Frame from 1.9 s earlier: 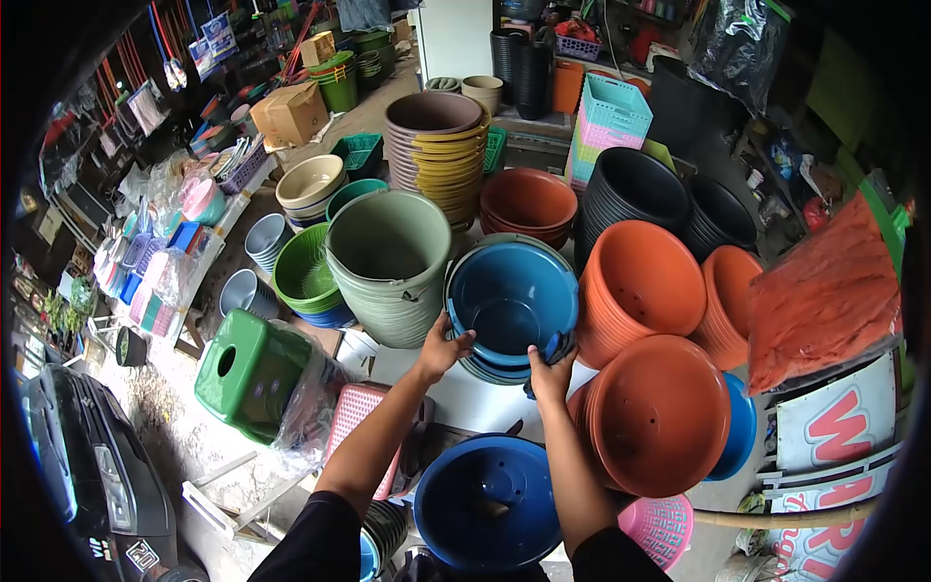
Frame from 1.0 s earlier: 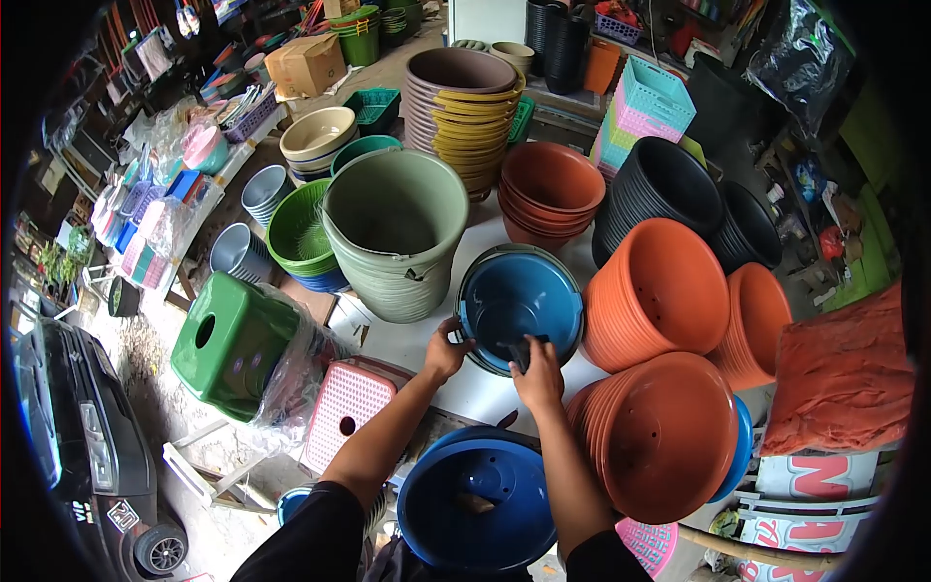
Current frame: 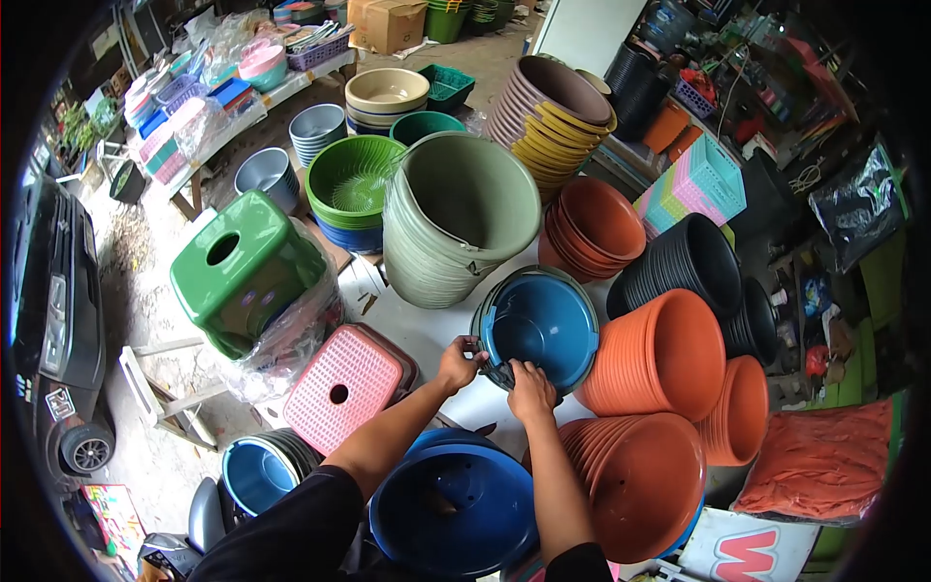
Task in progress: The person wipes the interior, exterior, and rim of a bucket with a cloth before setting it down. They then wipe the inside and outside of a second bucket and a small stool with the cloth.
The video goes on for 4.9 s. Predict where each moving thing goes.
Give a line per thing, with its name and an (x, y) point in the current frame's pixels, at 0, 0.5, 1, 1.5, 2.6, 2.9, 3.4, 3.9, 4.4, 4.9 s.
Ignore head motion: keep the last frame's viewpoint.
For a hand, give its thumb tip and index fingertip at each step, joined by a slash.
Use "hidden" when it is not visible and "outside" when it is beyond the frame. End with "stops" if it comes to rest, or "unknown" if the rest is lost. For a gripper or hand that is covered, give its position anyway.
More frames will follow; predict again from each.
blue plastic bucket with grey-green handle: (259, 476) (259, 476) (259, 476) (259, 476) (257, 481) (261, 479) (260, 479) (261, 479) (211, 489) (187, 516)
blue cloth with dark grey backing: (503, 375) (503, 375) (502, 373) (305, 490) (294, 487) (301, 487) (292, 489) (299, 486) (262, 504) (202, 483)
left hand: (487, 354)/(477, 341) (487, 354)/(480, 346) (445, 370)/(446, 359) (279, 474)/(294, 478) (254, 510)/(244, 504) (253, 508)/(243, 503) (255, 504)/(248, 502) (249, 500)/(244, 502) (199, 520)/(184, 502) (184, 544)/(168, 521)
right hand: (517, 388)/(516, 362) (518, 385)/(513, 362) (501, 391)/(514, 363) (309, 511)/(300, 487) (290, 479)/(292, 477) (297, 481)/(299, 478) (290, 483)/(290, 481) (297, 483)/(299, 480) (260, 500)/(262, 491) (193, 476)/(203, 469)

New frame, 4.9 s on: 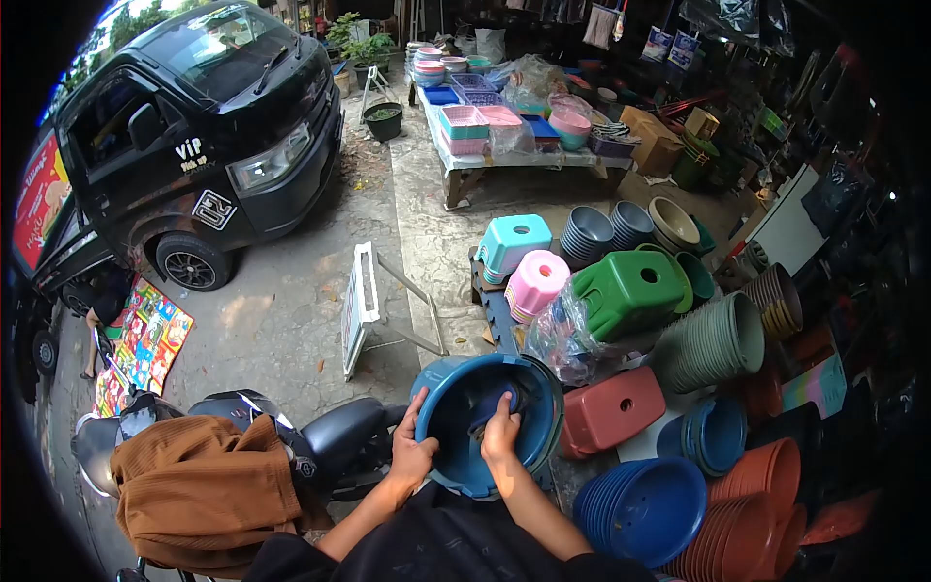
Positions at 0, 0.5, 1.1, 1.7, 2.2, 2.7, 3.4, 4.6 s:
blue plastic bucket with grey-green handle: (484, 423) (460, 407) (444, 412) (468, 416) (480, 417) (453, 425) (449, 416) (449, 410)
blue cloth with dark grey backing: (495, 406) (416, 400) (425, 377) (415, 402) (429, 392) (461, 375) (402, 436) (475, 330)
left hand: (435, 446)/(439, 415) (400, 436)/(394, 400) (385, 442)/(379, 396) (407, 443)/(404, 398) (420, 421)/(414, 410) (394, 434)/(396, 405) (388, 424)/(385, 420) (372, 408)/(390, 412)
right hand: (505, 396)/(500, 396) (424, 424)/(410, 397) (434, 383)/(419, 363) (423, 376)/(404, 378) (430, 375)/(419, 376) (469, 397)/(453, 373) (397, 456)/(393, 447) (472, 377)/(475, 318)

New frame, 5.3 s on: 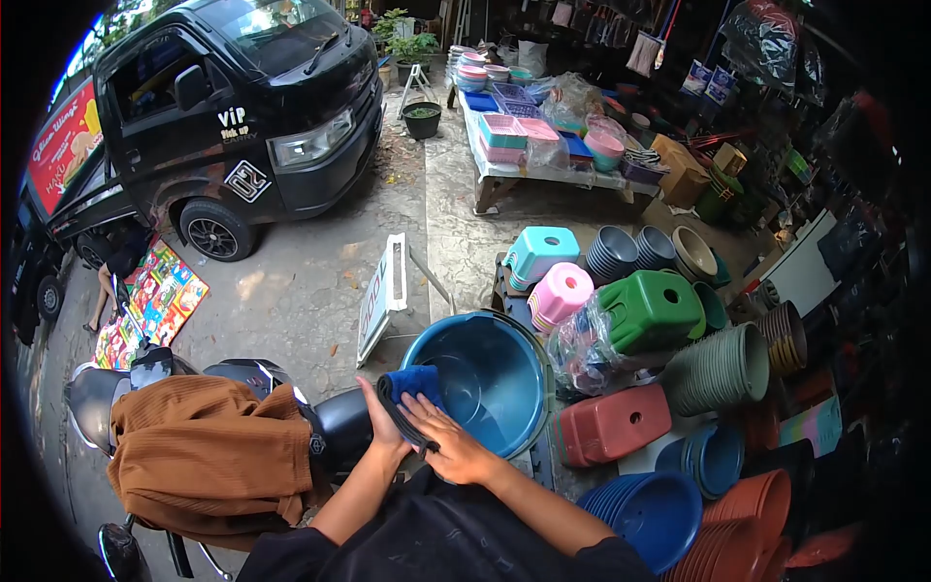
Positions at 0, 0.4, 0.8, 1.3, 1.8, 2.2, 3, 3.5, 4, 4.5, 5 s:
blue plastic bucket with grey-green handle: (474, 386) (452, 383) (469, 392) (462, 389) (477, 405) (460, 378) (454, 393) (481, 362) (488, 411) (475, 367) (462, 350)
blue cloth with dark grey backing: (410, 396) (524, 421) (589, 392) (509, 400) (573, 329) (544, 377) (516, 396) (465, 419) (473, 351) (469, 374) (464, 396)
left hand: (367, 377)/(418, 370) (393, 403)/(391, 382) (403, 413)/(404, 387) (407, 409)/(406, 389) (418, 427)/(416, 400) (405, 403)/(398, 371) (483, 457)/(477, 429) (405, 387)/(426, 375) (430, 413)/(438, 400) (391, 394)/(405, 376) (410, 371)/(422, 358)
right hand: (424, 451)/(404, 408) (546, 451)/(539, 426) (599, 414)/(592, 396) (494, 450)/(495, 419) (540, 388)/(548, 326) (526, 413)/(555, 368) (499, 416)/(522, 393) (473, 464)/(452, 420) (476, 387)/(473, 339) (514, 385)/(504, 379) (447, 436)/(458, 379)

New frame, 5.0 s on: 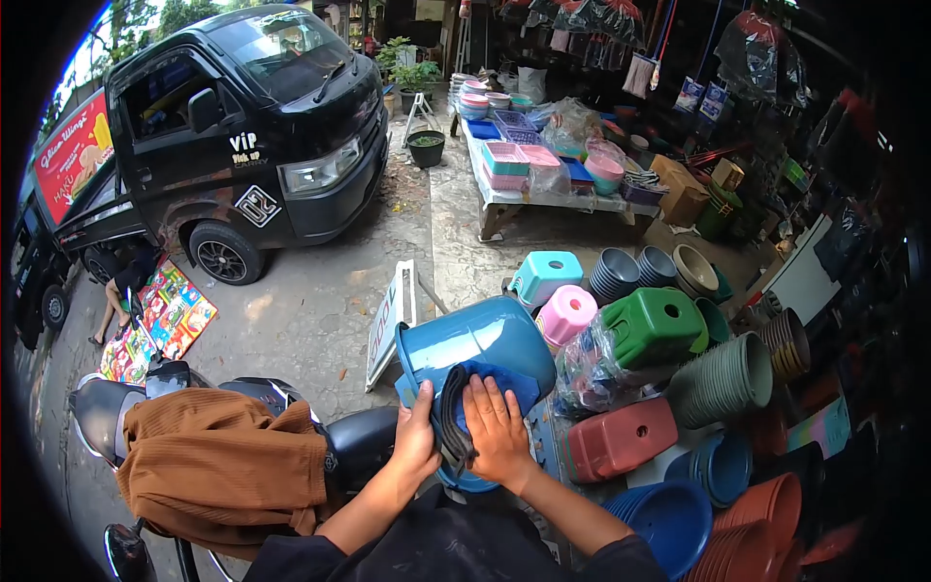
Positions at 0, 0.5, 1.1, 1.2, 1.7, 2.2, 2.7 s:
blue plastic bucket with grey-green handle: (474, 364) (484, 417) (476, 411) (482, 410) (477, 425) (471, 423) (500, 410)
blue cloth with dark grey backing: (477, 407) (547, 349) (572, 408) (579, 414) (541, 369) (560, 402) (610, 426)
left hand: (427, 384)/(436, 372) (431, 429)/(428, 411) (416, 417)/(422, 409) (424, 420)/(431, 412) (428, 437)/(428, 424) (416, 434)/(418, 419) (475, 450)/(468, 436)
right hand: (461, 447)/(471, 391) (553, 348)/(539, 360) (577, 410)/(549, 402) (575, 420)/(555, 408) (540, 374)/(533, 370) (560, 403)/(544, 404) (631, 427)/(616, 413)

